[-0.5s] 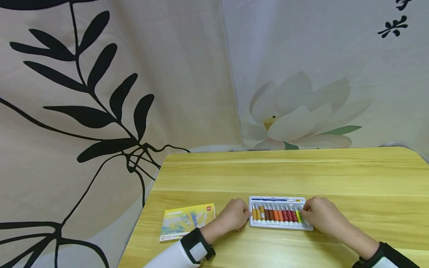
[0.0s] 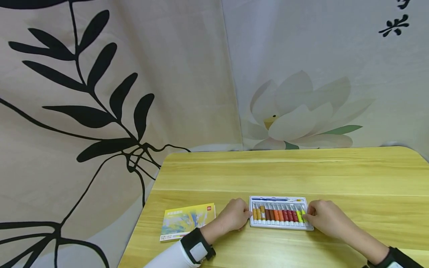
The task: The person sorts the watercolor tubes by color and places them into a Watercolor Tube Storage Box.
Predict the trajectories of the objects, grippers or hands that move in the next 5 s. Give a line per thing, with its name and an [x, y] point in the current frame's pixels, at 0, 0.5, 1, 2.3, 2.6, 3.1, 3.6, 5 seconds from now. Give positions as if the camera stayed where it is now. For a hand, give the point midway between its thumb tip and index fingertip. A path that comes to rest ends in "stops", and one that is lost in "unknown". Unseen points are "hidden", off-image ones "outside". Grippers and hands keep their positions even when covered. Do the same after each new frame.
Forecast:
yellow watercolor box sleeve: [188, 221] [188, 221] [188, 221] [188, 221] [188, 221] [188, 221] [188, 221] [201, 216]
left hand: [248, 217] [248, 217] [248, 217] [247, 214] [247, 213] [247, 215] [230, 202] [176, 219]
right hand: [302, 217] [304, 220] [304, 220] [306, 217] [306, 217] [307, 217] [307, 216] [311, 213]

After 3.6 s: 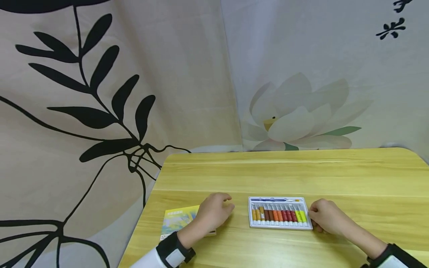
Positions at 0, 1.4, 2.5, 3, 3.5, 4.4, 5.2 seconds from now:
yellow watercolor box sleeve: [188, 222] [201, 216] [232, 205] [236, 205] [241, 204] [252, 202] [263, 199]
white tray of paint tubes: [280, 213] [285, 212] [290, 207] [290, 207] [289, 206] [285, 205] [279, 202]
yellow paint tube: [303, 216] [308, 215] [314, 211] [314, 210] [313, 209] [308, 207] [302, 203]
left hand: [230, 203] [176, 219] [205, 208] [209, 206] [213, 205] [223, 202] [234, 200]
right hand: [306, 216] [310, 214] [316, 211] [315, 209] [314, 207] [310, 207] [303, 202]

